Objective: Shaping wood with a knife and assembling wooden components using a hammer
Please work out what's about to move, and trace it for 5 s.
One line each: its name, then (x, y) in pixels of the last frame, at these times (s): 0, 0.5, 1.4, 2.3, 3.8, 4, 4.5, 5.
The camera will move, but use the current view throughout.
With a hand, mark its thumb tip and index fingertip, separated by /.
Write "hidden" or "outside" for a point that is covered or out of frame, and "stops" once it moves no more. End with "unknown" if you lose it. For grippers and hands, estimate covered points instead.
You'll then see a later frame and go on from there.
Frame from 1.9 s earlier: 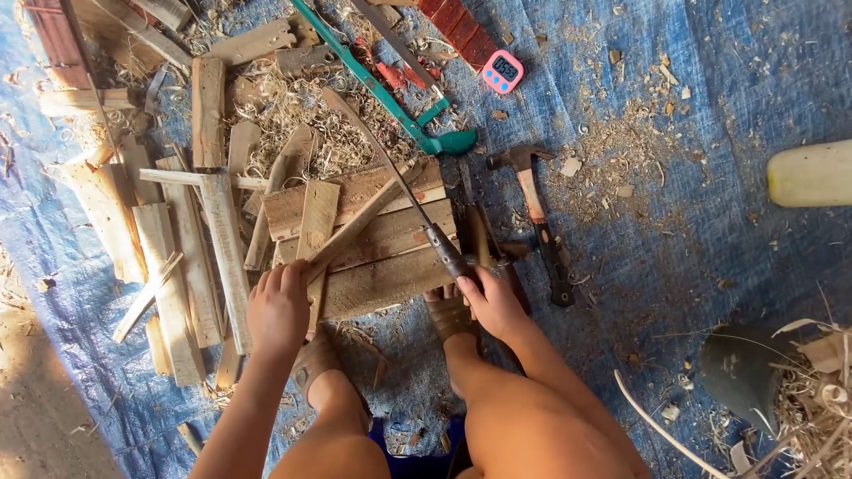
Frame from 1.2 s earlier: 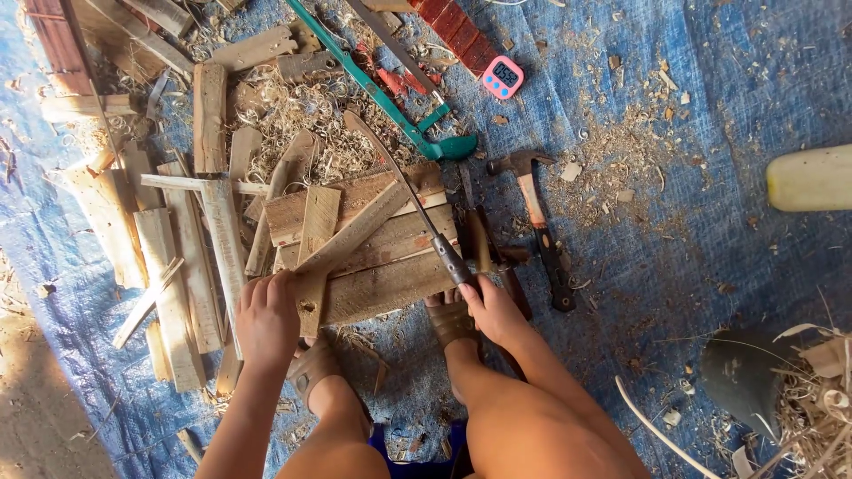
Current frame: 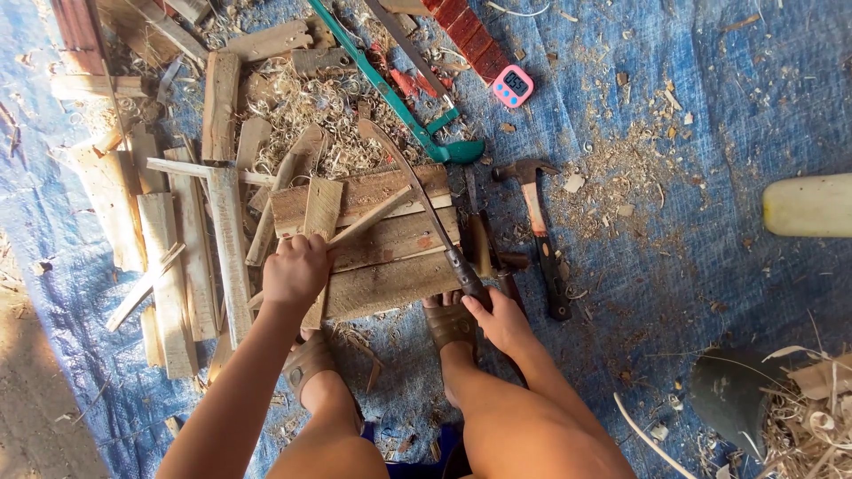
long-handled curved knife: (451, 250) (468, 235) (448, 243) (447, 250) (460, 213) (440, 230) (438, 234) (448, 214)
right hand: (468, 297)/(476, 305) (492, 286)/(482, 285) (473, 285)/(473, 307) (472, 299)/(487, 305) (485, 267)/(485, 267) (464, 276)/(482, 281) (471, 266)/(466, 299) (476, 269)/(484, 267)

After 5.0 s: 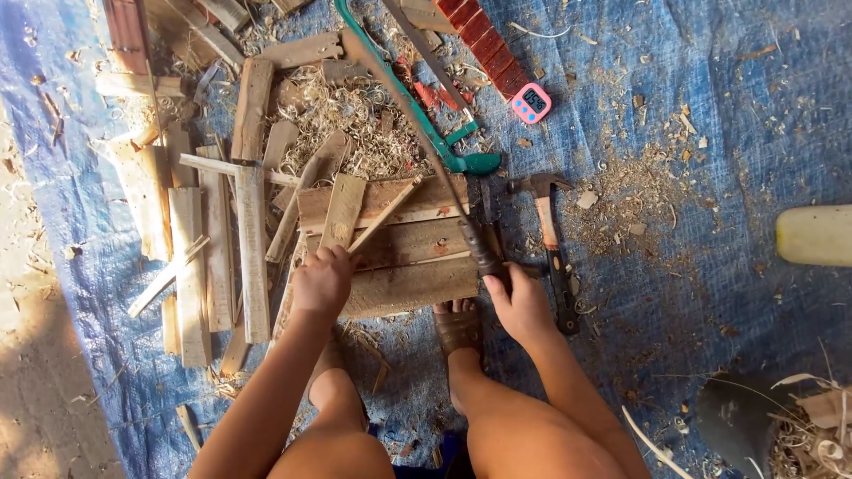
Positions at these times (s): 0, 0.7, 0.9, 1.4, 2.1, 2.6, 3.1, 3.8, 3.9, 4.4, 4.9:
long-handled curved knife: (466, 221) (453, 244) (455, 237) (452, 239) (451, 234) (450, 228) (453, 219) (453, 238) (457, 243) (464, 230) (458, 242)
right hand: (490, 275)/(498, 274) (477, 278)/(469, 309) (481, 279)/(479, 301) (470, 287)/(488, 291) (478, 280)/(488, 296) (474, 277)/(500, 277) (478, 269)/(494, 272) (481, 279)/(483, 310) (482, 279)/(482, 311) (490, 286)/(507, 279) (477, 283)/(482, 302)

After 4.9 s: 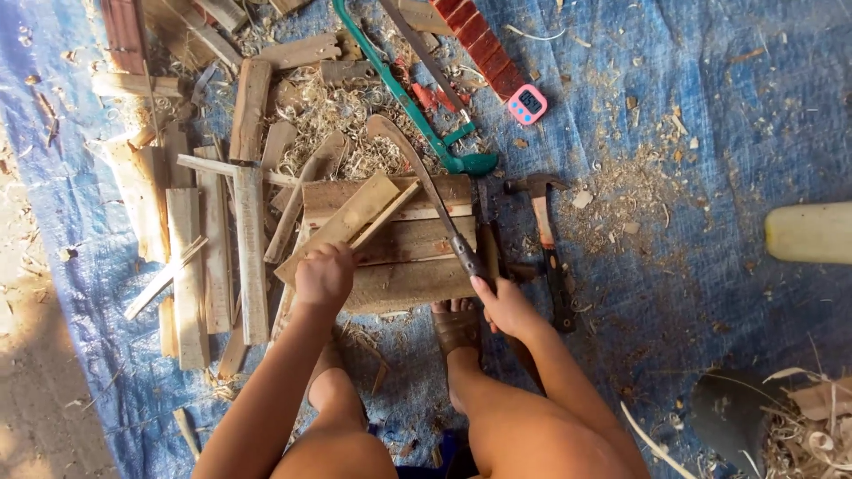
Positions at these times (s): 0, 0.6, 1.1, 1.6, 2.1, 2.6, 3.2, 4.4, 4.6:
long-handled curved knife: (457, 239) (471, 221) (452, 241) (452, 248) (453, 254) (463, 250) (456, 249) (452, 251) (451, 255)
left hand: (358, 253)/(333, 259) (359, 256)/(334, 260) (356, 253)/(330, 257) (356, 255)/(329, 256) (353, 287)/(323, 258) (343, 287)/(332, 257) (333, 270)/(328, 259) (352, 267)/(324, 268) (351, 267)/(325, 268)
right hand: (476, 280)/(481, 299) (486, 274)/(493, 275) (470, 279)/(473, 310) (472, 288)/(470, 312) (474, 294)/(470, 314) (479, 291)/(474, 312) (473, 294)/(479, 315) (475, 293)/(478, 309) (479, 289)/(471, 325)

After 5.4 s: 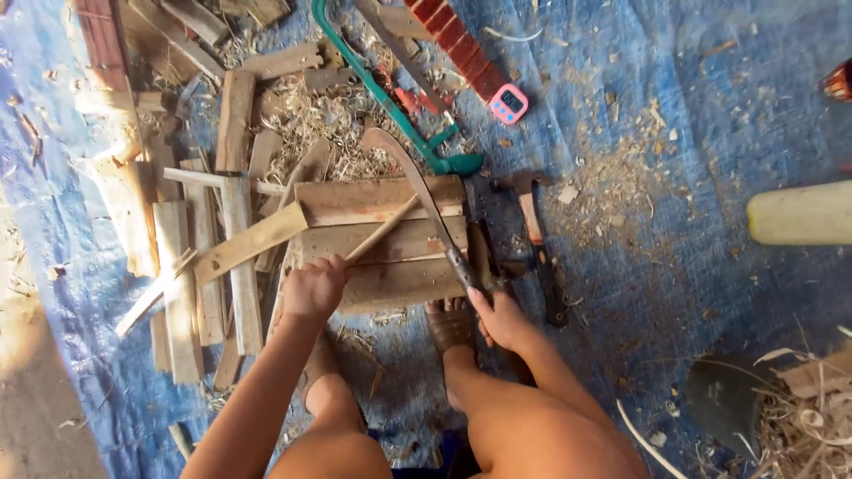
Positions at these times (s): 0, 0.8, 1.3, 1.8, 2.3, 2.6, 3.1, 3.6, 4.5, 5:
long-handled curved knife: (451, 251) (469, 261) (457, 258) (455, 258) (451, 246) (461, 237) (461, 256) (473, 232) (452, 224) (448, 243)
right hand: (473, 290)/(477, 325) (490, 306)/(506, 317) (480, 298)/(482, 326) (473, 299)/(490, 311) (471, 296)/(499, 293) (481, 286)/(488, 288) (483, 297)/(490, 316) (488, 279)/(482, 299) (476, 274)/(484, 280) (473, 280)/(470, 295)

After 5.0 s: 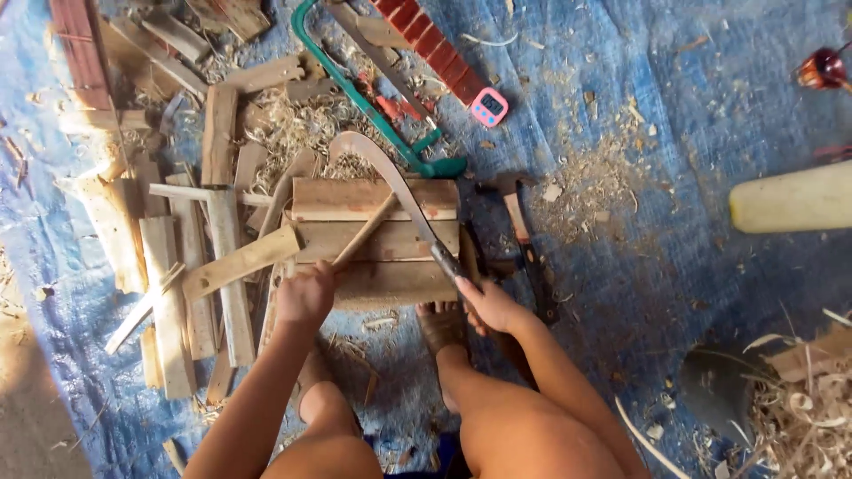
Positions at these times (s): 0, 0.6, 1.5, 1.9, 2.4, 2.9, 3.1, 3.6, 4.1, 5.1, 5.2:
long-handled curved knife: (437, 247) (445, 237) (461, 228) (434, 250) (445, 231) (432, 253) (426, 250) (441, 253) (436, 248) stops
right hand: (462, 281)/(461, 298) (458, 279)/(477, 268) (476, 273)/(488, 269) (454, 286)/(462, 317) (461, 274)/(473, 277) (454, 285)/(458, 320) (451, 284)/(453, 321) (460, 295)/(478, 305) (458, 285)/(465, 318) (452, 296)/(479, 295) (460, 288)/(487, 284)

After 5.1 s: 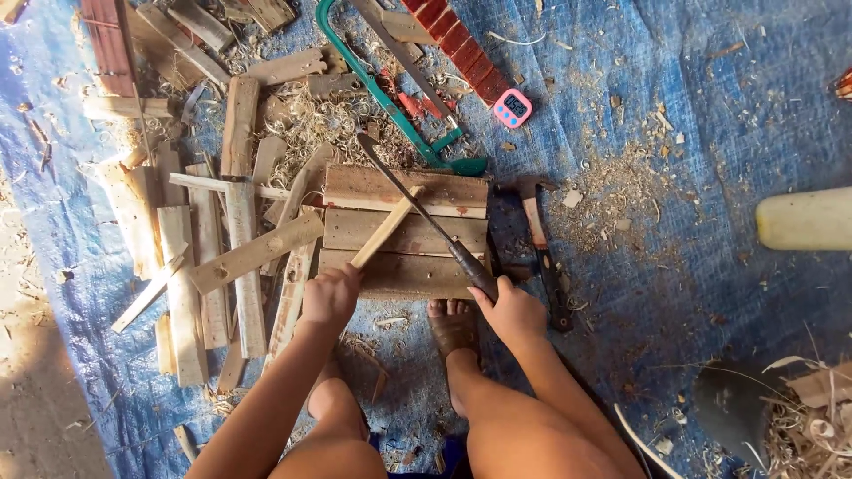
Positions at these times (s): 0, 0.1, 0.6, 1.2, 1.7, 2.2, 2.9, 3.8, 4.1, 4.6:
long-handled curved knife: (454, 246) (458, 242) (475, 229) (455, 250) (468, 246) (462, 252) (467, 256) (459, 259) (476, 247) (450, 259)
plain pale wooden slat: (377, 238) (376, 237) (380, 236) (381, 239) (386, 239) (383, 244) (385, 243) (381, 260) (385, 258) (375, 262)
left hand: (342, 272)/(341, 279) (341, 273)/(342, 280) (343, 276)/(344, 281) (355, 271)/(345, 279) (368, 274)/(347, 277) (369, 275)/(347, 280) (366, 267)/(347, 277) (366, 315)/(342, 311) (361, 319)/(343, 313) (354, 318)/(334, 314)
right hand: (474, 294)/(501, 295) (482, 287)/(509, 284) (490, 276)/(502, 281) (476, 288)/(490, 306) (492, 282)/(500, 301) (484, 281)/(481, 322) (487, 293)/(500, 308) (477, 299)/(488, 331) (491, 292)/(491, 308) (470, 294)/(489, 307)

